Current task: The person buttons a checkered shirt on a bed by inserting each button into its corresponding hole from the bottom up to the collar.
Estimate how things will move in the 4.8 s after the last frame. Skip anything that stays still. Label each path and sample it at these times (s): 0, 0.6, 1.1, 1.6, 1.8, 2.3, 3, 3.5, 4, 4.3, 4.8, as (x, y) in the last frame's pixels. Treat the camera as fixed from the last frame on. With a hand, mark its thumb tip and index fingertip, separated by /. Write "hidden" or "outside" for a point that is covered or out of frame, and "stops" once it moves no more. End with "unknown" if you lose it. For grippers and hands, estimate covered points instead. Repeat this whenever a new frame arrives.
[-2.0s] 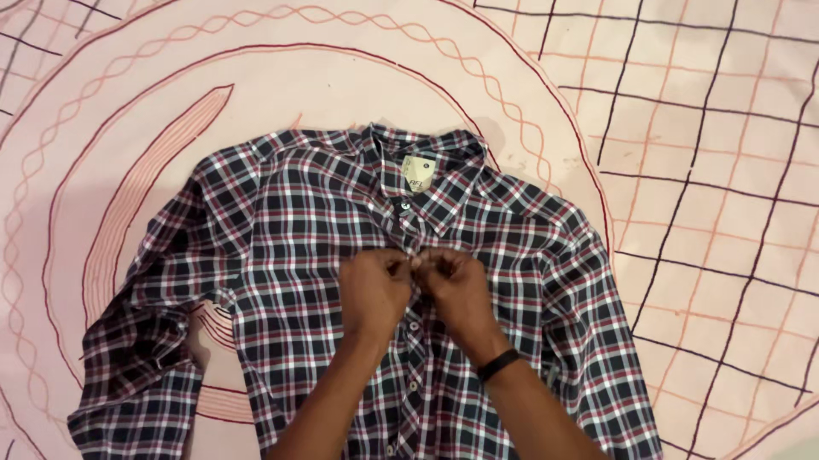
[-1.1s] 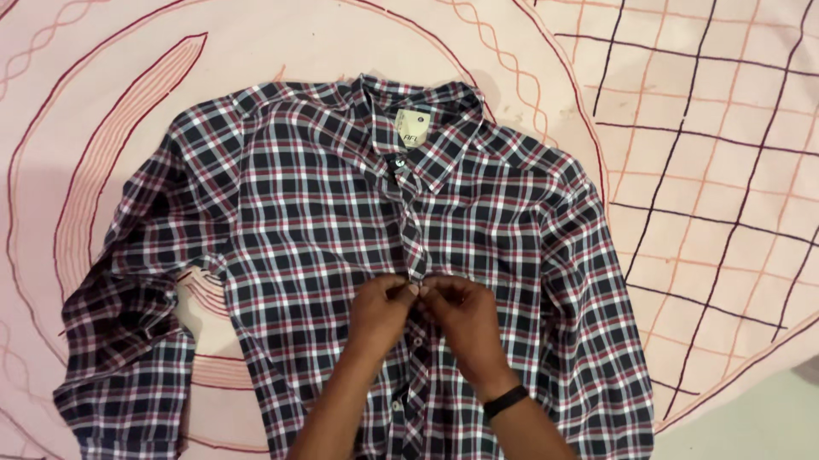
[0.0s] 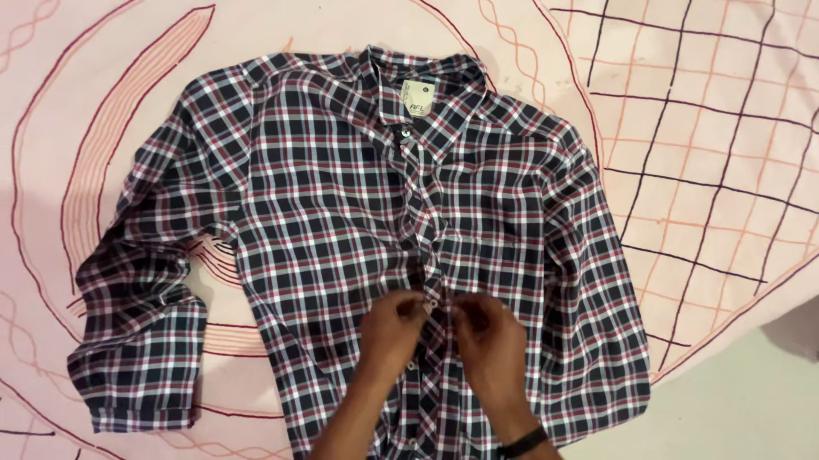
checkered shirt: (390, 258) (395, 261) (393, 261) (396, 256) (392, 250) (392, 243) (382, 231) (375, 221) (376, 223) (370, 224) (364, 225)
left hand: (428, 304)/(421, 293) (426, 316)/(426, 311) (420, 311)/(421, 310) (417, 310)/(419, 304) (425, 325)/(430, 314) (406, 119)/(403, 102) outside (388, 54)/(386, 10) (386, 121)/(400, 52) (326, 12)/outside (386, 35)/(395, 12)
right hand: (454, 308)/(456, 301) (440, 317)/(439, 315) (433, 316)/(427, 311) (431, 314)/(425, 308) (440, 312)/(431, 311) (450, 294)/(498, 258) (450, 240)/(468, 238) (476, 222)/(495, 217) (488, 80)/(474, 91) (509, 9)/(553, 6) (523, 14)/outside

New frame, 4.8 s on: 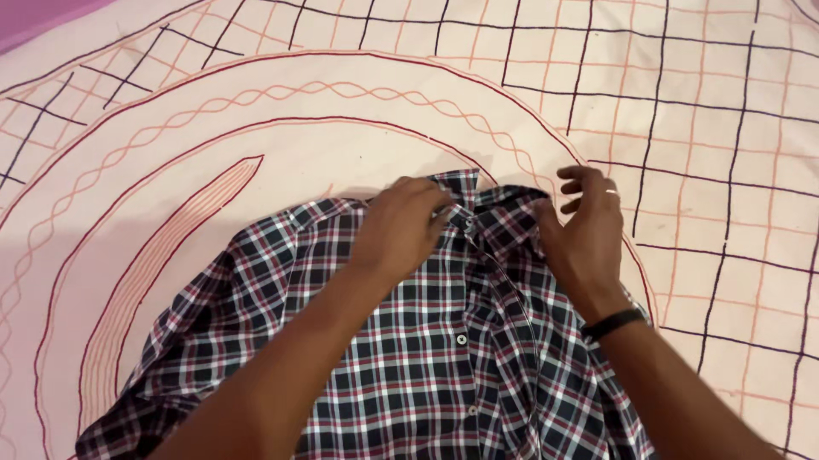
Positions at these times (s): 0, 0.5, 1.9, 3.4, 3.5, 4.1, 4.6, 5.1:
left hand: (438, 213)/(444, 199) (439, 216)/(437, 208) (446, 247)/(446, 243) (454, 218)/(447, 211) (451, 211)/(449, 216) (430, 259)/(434, 267) (442, 260)/(442, 258) (424, 259)/(436, 274)
right hand: (541, 199)/(559, 178) (466, 256)/(480, 235) (460, 250)/(450, 258) (480, 234)/(495, 195) (485, 212)/(488, 195) (445, 272)/(436, 270) (454, 269)/(445, 271) (447, 270)/(449, 261)

